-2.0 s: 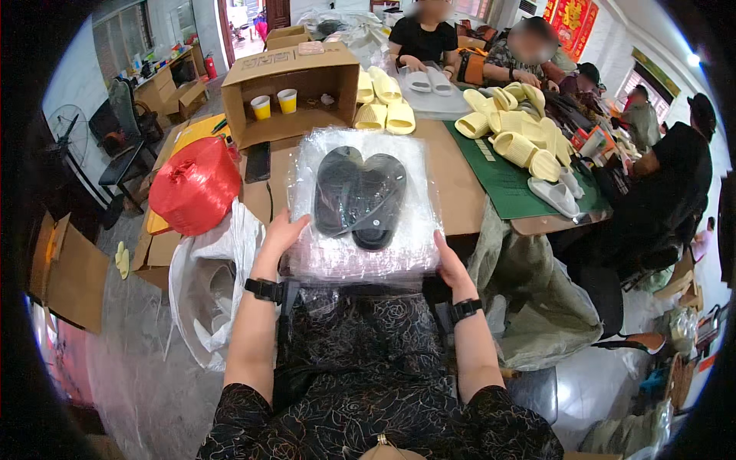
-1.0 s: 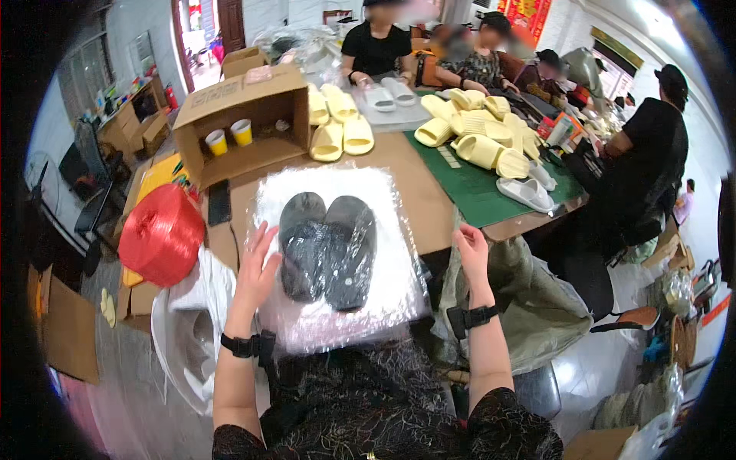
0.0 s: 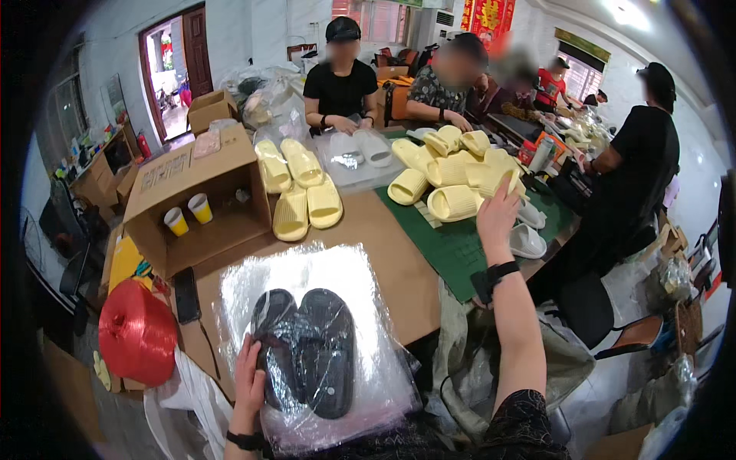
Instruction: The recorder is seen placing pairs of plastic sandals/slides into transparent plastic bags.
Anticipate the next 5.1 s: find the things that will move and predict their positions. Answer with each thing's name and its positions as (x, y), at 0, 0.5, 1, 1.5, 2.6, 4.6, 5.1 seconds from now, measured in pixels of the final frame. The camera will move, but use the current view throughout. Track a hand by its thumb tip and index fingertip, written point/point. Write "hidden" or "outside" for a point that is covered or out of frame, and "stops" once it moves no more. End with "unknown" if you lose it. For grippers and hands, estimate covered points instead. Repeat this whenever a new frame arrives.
pair of yellow slides: (474, 193) (426, 230) (419, 258) (436, 252) (393, 279) (381, 291) (381, 290)
left hand: (262, 369)/(257, 343) (267, 365)/(261, 339) (268, 367)/(259, 340) (276, 364)/(266, 337) (278, 366)/(267, 338) unknown
right hand: (491, 199)/(510, 179) (469, 201)/(482, 181) (444, 241)/(463, 219) (434, 249)/(434, 235) (408, 262)/(404, 259) (381, 322)/(389, 294) (377, 321)/(386, 293)

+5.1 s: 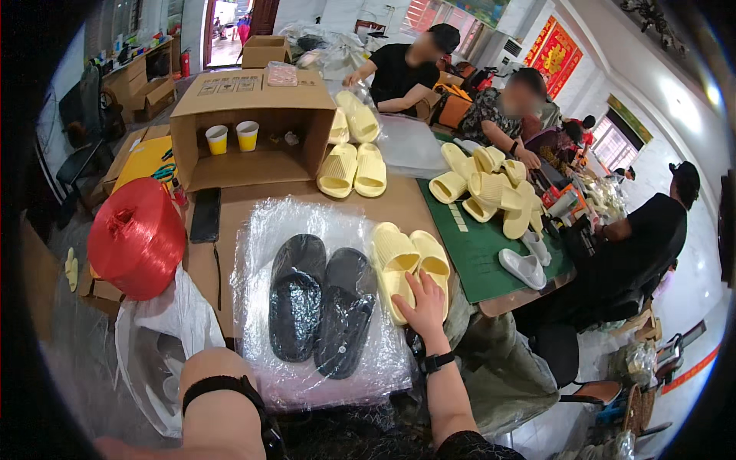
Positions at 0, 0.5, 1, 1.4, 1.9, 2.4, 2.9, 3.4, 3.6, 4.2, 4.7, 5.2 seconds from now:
black slides in clear bag: (322, 304) (322, 304) (337, 301) (340, 299) (212, 266) (185, 391) (175, 340) hidden hidden hidden hidden hidden
pair of yellow slides: (411, 270) (411, 270) (411, 270) (411, 270) (411, 270) (411, 270) (411, 270) (411, 270) (411, 270) (418, 272) (449, 267) (445, 337)
right hand: (401, 300)/(416, 278) (404, 301)/(419, 279) (408, 293)/(424, 273) (384, 323)/(391, 318) (379, 329)/(381, 308) (380, 327)/(383, 309) (379, 326)/(382, 309) (379, 327)/(382, 312) (376, 329)/(381, 313) (420, 275)/(434, 274) (452, 262)/(455, 275) (453, 339)/(455, 327)

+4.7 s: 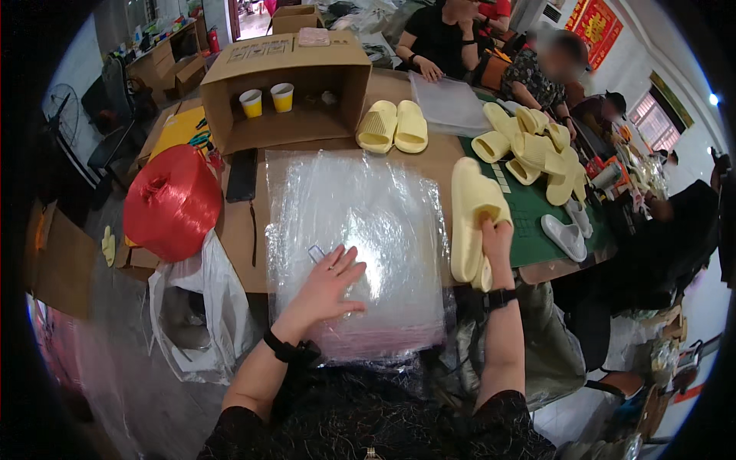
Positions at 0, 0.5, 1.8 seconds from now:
pair of yellow slides: (478, 221) (472, 295) (450, 318)
left hand: (362, 309)/(363, 266) (347, 302)/(349, 270) (354, 305)/(357, 279)
right hand: (481, 214)/(484, 228) (481, 298)/(484, 284) (457, 323)/(459, 309)

